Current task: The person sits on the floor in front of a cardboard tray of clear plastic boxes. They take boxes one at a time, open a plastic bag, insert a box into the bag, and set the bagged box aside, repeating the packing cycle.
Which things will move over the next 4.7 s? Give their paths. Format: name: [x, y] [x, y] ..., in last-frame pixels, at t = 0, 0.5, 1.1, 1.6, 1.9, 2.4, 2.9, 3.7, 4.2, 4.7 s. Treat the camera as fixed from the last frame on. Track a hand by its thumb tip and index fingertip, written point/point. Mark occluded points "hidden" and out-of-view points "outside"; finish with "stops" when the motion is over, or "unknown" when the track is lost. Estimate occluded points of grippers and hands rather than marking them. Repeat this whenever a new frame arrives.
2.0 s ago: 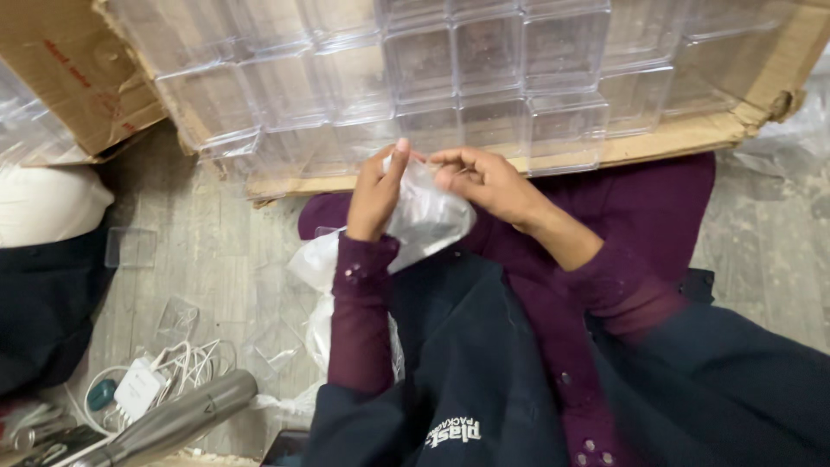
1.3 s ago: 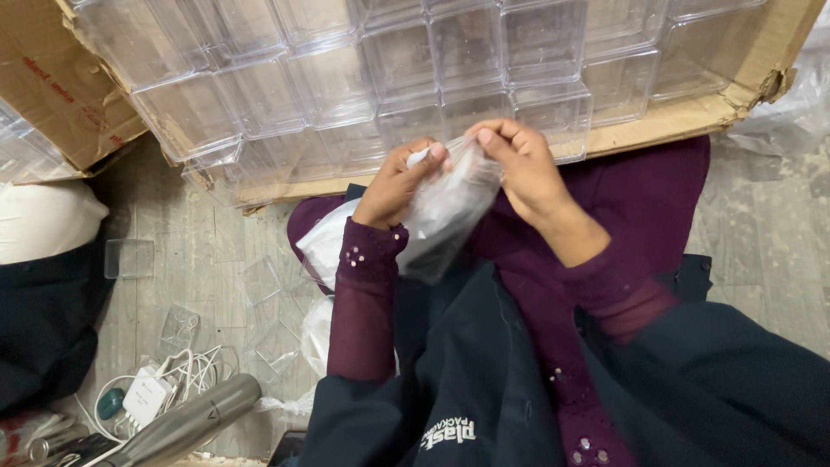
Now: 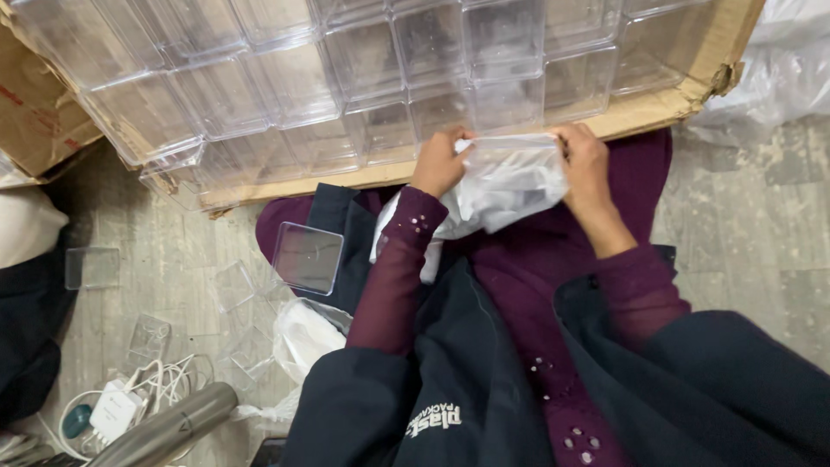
bunch of white plastic bags: [421, 227] [434, 161] [452, 150] [447, 175] [451, 168] [451, 189] [406, 150] [408, 165] [454, 151] [386, 131]
clear plastic bag: [512, 179] [629, 125] [772, 143] [768, 156] [768, 156] [768, 156] [768, 156] [768, 156] hidden hidden
clear plastic bag: hidden hidden hidden [472, 134] [475, 148] [484, 174] [499, 96] [494, 166] [779, 133] [763, 158]
left hand: [476, 143]/[473, 136] [424, 92]/[422, 88] [415, 64]/[440, 91] [462, 95]/[446, 104] [460, 94]/[445, 106] [452, 91]/[460, 107] [460, 20]/[445, 11] [491, 47]/[478, 53] [434, 68]/[445, 80] [330, 51]/[352, 69]
right hand: [554, 134]/[548, 130] [695, 132]/[676, 105] [702, 86]/[728, 57] [496, 102]/[490, 96] [496, 92]/[489, 81] [502, 83]/[493, 80] [566, 7]/outside [530, 117]/[502, 126] outside/[829, 133] [508, 95]/[508, 55]

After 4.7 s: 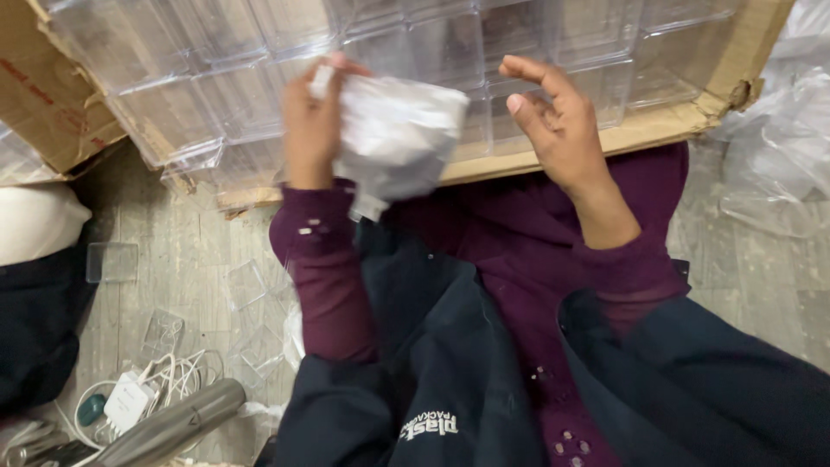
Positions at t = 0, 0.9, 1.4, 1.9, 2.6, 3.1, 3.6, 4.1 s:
bunch of white plastic bags: [396, 136] [381, 166] [366, 166] [394, 169] [418, 160] [386, 163] [457, 178] [466, 174]
clear plastic bag: hidden [428, 149] [426, 149] [497, 146] [516, 163] [485, 158] [797, 114] [780, 171]
left hand: [343, 57]/[364, 75] [403, 94]/[425, 108] [428, 105]/[419, 115] [470, 114]/[460, 125] [476, 107]/[488, 103] [452, 90]/[448, 85] [465, 121]/[470, 107] [482, 111]/[490, 107]
right hand: [516, 103]/[517, 64] [432, 126]/[432, 96] [451, 116]/[444, 110] [575, 96]/[567, 100] [559, 102]/[554, 95] [517, 110]/[488, 118] outside [553, 128]/[566, 92]

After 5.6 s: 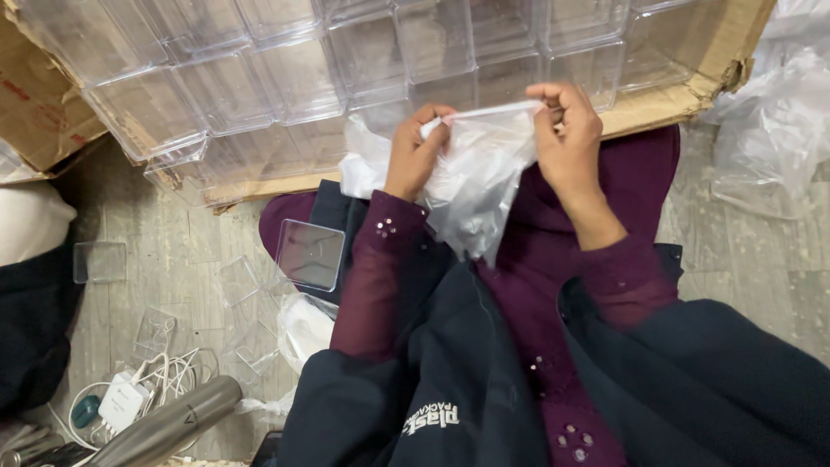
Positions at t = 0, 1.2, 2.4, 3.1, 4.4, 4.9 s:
bunch of white plastic bags: [396, 162] [469, 158] [427, 157] [432, 153] [404, 146] [370, 142]
clear plastic bag: [480, 175] [771, 128] [768, 146] [768, 146] [768, 146] hidden
clear plastic bag: hidden hidden [469, 146] [439, 92] [468, 121] [622, 84]
left hand: [446, 125]/[454, 118] [450, 82]/[467, 80] [435, 85]/[438, 100] [401, 41]/[403, 6] [434, 56]/[424, 56] [336, 102]/[320, 65]
right hand: [538, 111]/[532, 99] outside [479, 88]/[468, 80] [496, 15]/outside [498, 66]/[476, 64] unknown

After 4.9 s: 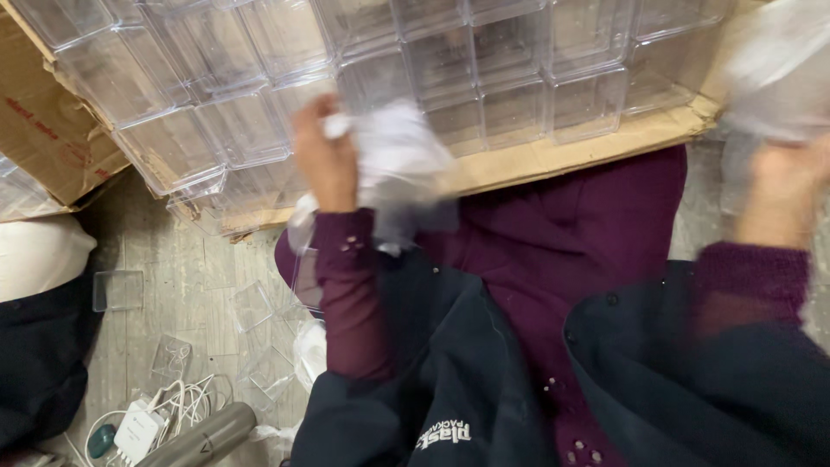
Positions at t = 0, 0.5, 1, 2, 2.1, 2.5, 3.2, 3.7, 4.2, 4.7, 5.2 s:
bunch of white plastic bags: [383, 169] [398, 188] [345, 237] [385, 199] [386, 199] [400, 199] [413, 215] [411, 184] [448, 201] [444, 209] [447, 202]
clear plastic bag: [633, 108] [808, 62] [780, 161] [780, 161] [780, 161] [780, 161] [780, 161] [780, 161] hidden hidden hidden
clear plastic bag: hidden hidden hidden [454, 198] [461, 199] [482, 187] [516, 211] [528, 232] [771, 241] outside hidden
pile of clear plastic bags: [801, 84] [801, 84] [801, 84] [801, 84] [801, 84] [801, 84] [801, 84] [801, 84] [801, 84] outside outside
clear plastic box: hidden [417, 88] [463, 117] [479, 120] [479, 120] hidden hidden hidden hidden hidden hidden
left hand: [349, 131]/[334, 98] [403, 141]/[379, 93] [336, 167]/[340, 147] [427, 137]/[433, 137] [427, 141]/[433, 153] [437, 142]/[430, 141] [475, 162]/[475, 161] [533, 136]/[526, 135] [524, 159]/[520, 154] [518, 168]/[513, 164] [522, 160]/[516, 160]

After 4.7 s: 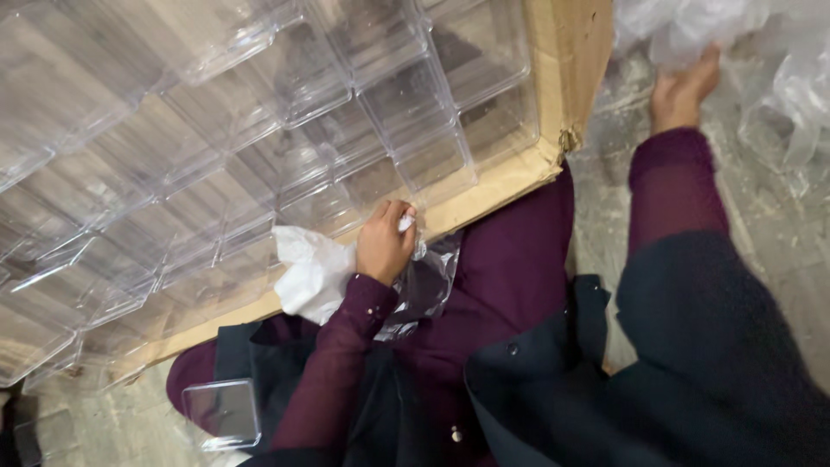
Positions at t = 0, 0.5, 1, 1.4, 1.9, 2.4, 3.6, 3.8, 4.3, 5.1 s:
bunch of white plastic bags: [350, 275] [351, 268] [249, 359] [237, 321] [243, 317] [239, 314] [237, 303] [245, 299] [273, 292] [253, 327]
clear plastic bag: hidden hidden hidden hidden hidden [354, 308] [358, 256] [353, 221] [398, 255] [519, 188]
clear plastic box: hidden hidden hidden [246, 187] [248, 260] [236, 282] stops
left hand: [413, 214]/[408, 210] [412, 209]/[409, 207] [245, 287]/[231, 274] [278, 251]/[253, 222] [278, 232]/[255, 213] [290, 225]/[289, 214] [306, 241]/[309, 248] [320, 217]/[310, 202] [332, 236]/[340, 231] [216, 266]/[231, 256]
right hand: [740, 11]/outside [620, 95]/[642, 66] [339, 172]/[332, 134] [283, 179]/[298, 132] [402, 185]/[405, 145] [319, 234]/[312, 219] [388, 194]/[389, 218] [377, 171]/[358, 166] [410, 203]/[399, 197] [555, 150]/[546, 146]

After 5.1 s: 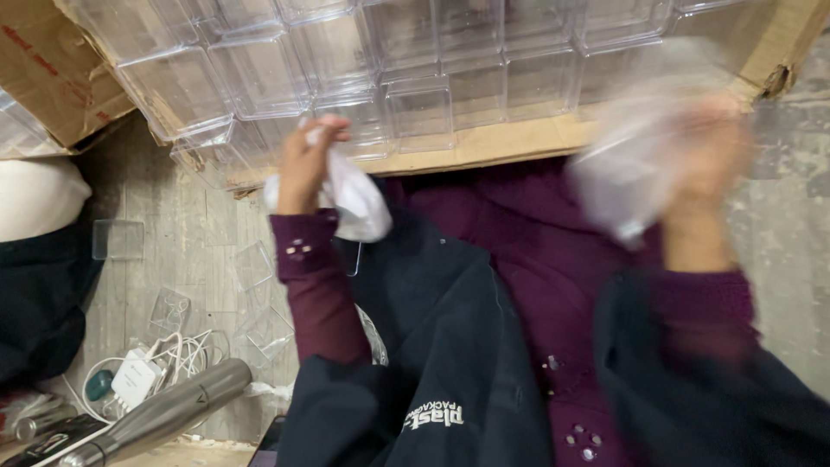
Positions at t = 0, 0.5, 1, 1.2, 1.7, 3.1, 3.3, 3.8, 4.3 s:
bunch of white plastic bags: [344, 195] [358, 184] [369, 162] [357, 165] [356, 165] [366, 187] [350, 177] [403, 169] [414, 158]
clear plastic bag: [642, 149] [794, 101] hidden hidden hidden hidden hidden hidden hidden
clear plastic bag: hidden hidden [400, 159] [405, 156] [411, 147] [481, 183] [458, 194] [790, 78] hidden
left hand: [336, 121]/[347, 121] [352, 121]/[363, 111] [378, 109]/[389, 99] [399, 114]/[394, 116] [396, 109]/[399, 106] [428, 147]/[432, 150] [426, 133]/[420, 135] [411, 112]/[412, 93] [418, 93]/[434, 94]
right hand: [702, 117]/[692, 113] outside [407, 133]/[408, 121] [425, 125]/[425, 120] [427, 103]/[424, 97] [503, 131]/[503, 129] [490, 130]/[478, 144] outside/[823, 97] [748, 21]/outside

